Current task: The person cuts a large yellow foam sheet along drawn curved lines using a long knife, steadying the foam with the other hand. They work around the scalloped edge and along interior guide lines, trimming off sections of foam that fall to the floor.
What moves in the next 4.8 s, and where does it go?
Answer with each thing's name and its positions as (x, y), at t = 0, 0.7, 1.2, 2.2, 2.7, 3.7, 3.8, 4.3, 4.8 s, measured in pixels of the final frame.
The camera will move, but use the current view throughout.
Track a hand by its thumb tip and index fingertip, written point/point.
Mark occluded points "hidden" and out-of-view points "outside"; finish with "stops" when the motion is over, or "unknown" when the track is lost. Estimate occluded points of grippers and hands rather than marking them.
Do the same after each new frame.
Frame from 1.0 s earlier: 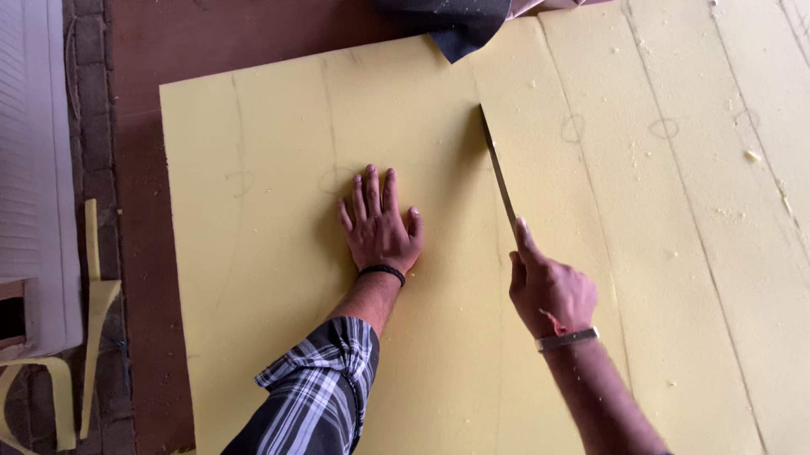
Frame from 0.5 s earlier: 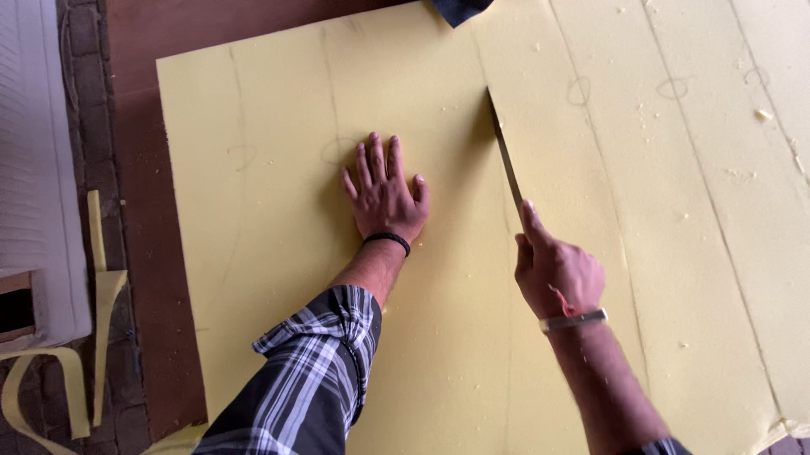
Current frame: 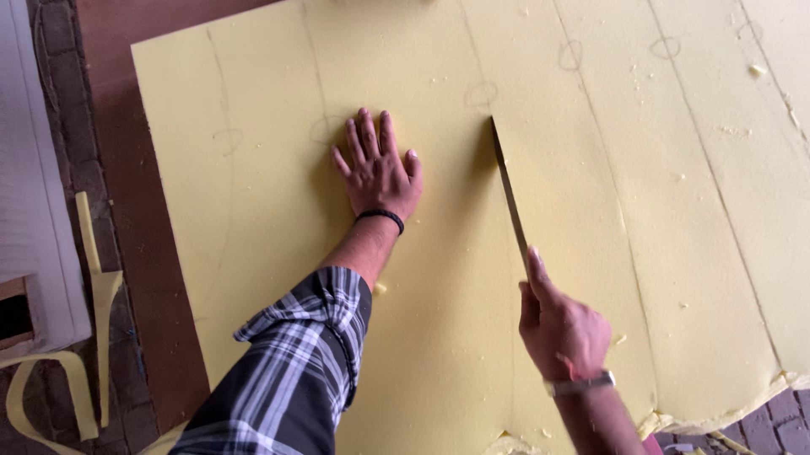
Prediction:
long knife: (513, 207) (523, 266) (524, 325) (514, 398) (507, 424) (513, 454) (527, 423) (511, 233) (506, 82)
left hand: (412, 149)/(380, 101) (423, 211)/(399, 159) (452, 328)/(430, 270) (450, 313)/(434, 258) (447, 310)/(433, 256) (446, 315)/(433, 259) (448, 319)/(434, 263) (450, 204)/(432, 150) (439, 145)/(422, 100)
right hand: (522, 277)/(528, 237) (529, 348)/(538, 313) (522, 406)/(536, 369) outside outside outside outside (516, 325)/(533, 283) (523, 146)/(527, 139)

